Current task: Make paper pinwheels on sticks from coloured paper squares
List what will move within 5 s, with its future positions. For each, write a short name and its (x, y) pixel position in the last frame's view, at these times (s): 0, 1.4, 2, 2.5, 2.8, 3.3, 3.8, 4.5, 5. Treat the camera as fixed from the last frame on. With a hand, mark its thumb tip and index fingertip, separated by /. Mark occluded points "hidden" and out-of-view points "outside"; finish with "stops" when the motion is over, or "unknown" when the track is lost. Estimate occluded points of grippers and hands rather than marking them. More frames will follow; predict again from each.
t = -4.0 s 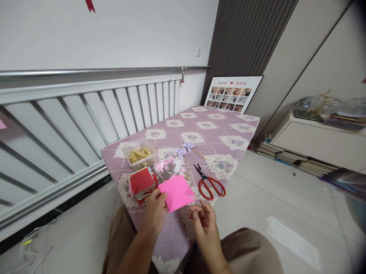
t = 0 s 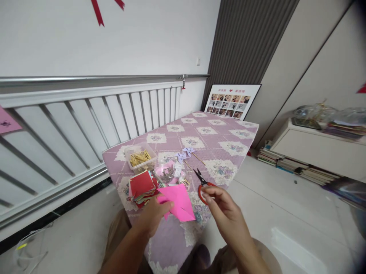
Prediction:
pink paper square (pinwheel): (177, 202) (186, 196) (186, 196) (185, 198) (186, 196) (185, 197) (180, 197) (186, 205) (188, 205)
left hand: (172, 204)/(168, 208) (180, 202)/(175, 202) (181, 200)/(180, 201) (180, 198)/(179, 195) (176, 202)/(180, 198) (187, 200)/(184, 200) (179, 196)/(176, 198) (180, 205)/(180, 206) (182, 206)/(180, 208)
right hand: (208, 198)/(205, 193) (189, 201)/(196, 212) (189, 199)/(194, 182) (187, 200)/(199, 179) (189, 196)/(202, 183) (187, 198)/(201, 185) (205, 198)/(203, 188) (198, 213)/(192, 213) (191, 207)/(190, 215)

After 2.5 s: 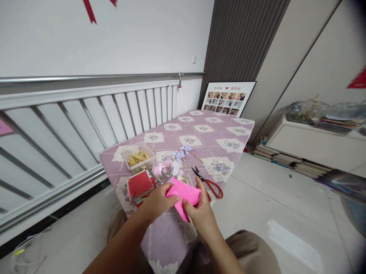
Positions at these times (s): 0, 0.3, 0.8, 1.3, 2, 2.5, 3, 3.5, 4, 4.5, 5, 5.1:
pink paper square (pinwheel): (182, 196) (183, 194) (183, 195) (178, 195) (184, 204) (185, 203) (185, 203) (186, 202) (186, 203) stops
left hand: (178, 196)/(177, 194) (174, 201)/(178, 196) (184, 198)/(182, 199) (176, 195)/(174, 197) (178, 204)/(178, 205) (180, 205)/(178, 207) (180, 206)/(175, 207) (184, 207)/(182, 210) (183, 207)/(180, 211) (182, 207)/(177, 210) (183, 205)/(184, 208) (184, 205)/(185, 209)
right hand: (184, 199)/(197, 177) (186, 195)/(200, 181) (185, 196)/(198, 183) (202, 195)/(201, 186) (195, 211)/(190, 211) (189, 206)/(188, 213) (189, 204)/(188, 212) (189, 204)/(189, 211) (189, 203)/(199, 180) stops

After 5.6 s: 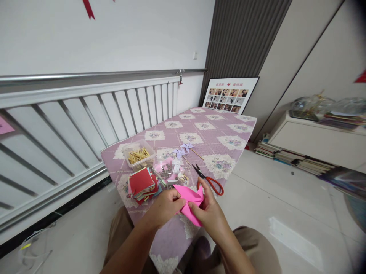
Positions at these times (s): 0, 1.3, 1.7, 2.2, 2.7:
right hand: (190, 201)/(198, 177) (190, 197)/(206, 182) (189, 198)/(207, 183) (204, 193)/(205, 185) (196, 206)/(188, 203)

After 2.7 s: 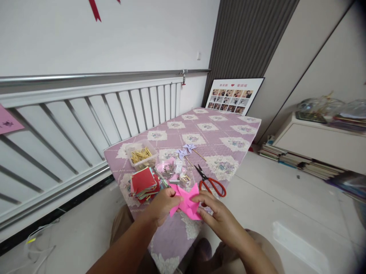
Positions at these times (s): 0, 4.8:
pink paper square (pinwheel): (186, 201) (164, 200)
right hand: (199, 207)/(191, 203) (181, 201)/(183, 206)

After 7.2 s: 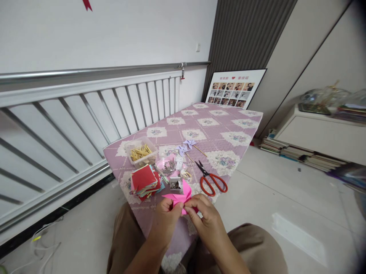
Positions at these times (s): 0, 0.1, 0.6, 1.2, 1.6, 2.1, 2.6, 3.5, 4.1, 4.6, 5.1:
pink paper square (pinwheel): (181, 199) (181, 199) (182, 201) (185, 201) (185, 205) (186, 209) (186, 212) (183, 214) (175, 215) (167, 198) (167, 196)
left hand: (180, 203)/(181, 210) (180, 203)/(181, 210) (180, 205)/(180, 214) (179, 204)/(176, 214) (178, 206)/(182, 207) (176, 210)/(181, 210) (178, 212)/(181, 210) (178, 215)/(181, 219) (175, 216)/(175, 216) (166, 196)/(165, 195) (165, 195)/(166, 192)
right hand: (186, 205)/(185, 210) (187, 206)/(185, 211) (187, 207)/(187, 214) (186, 204)/(192, 191) (184, 207)/(183, 205) (184, 208)/(182, 206) (184, 212)/(183, 213) (180, 213)/(180, 215) (172, 214)/(172, 217) (175, 180)/(173, 181) (142, 154)/(142, 154)

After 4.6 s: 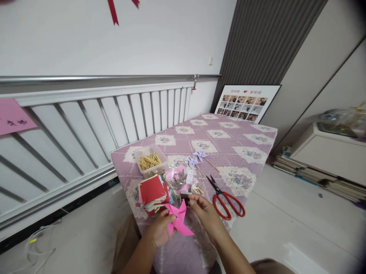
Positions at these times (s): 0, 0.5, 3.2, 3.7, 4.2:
pink paper square (pinwheel): (177, 218) (177, 215) hidden (185, 234) (180, 243)
wooden stick: hidden hidden (198, 220) (199, 229) (193, 238)
right hand: (189, 199)/(186, 199) (153, 164)/(152, 164) (202, 225)/(199, 230) (203, 232)/(202, 243) (201, 243)/(199, 256)

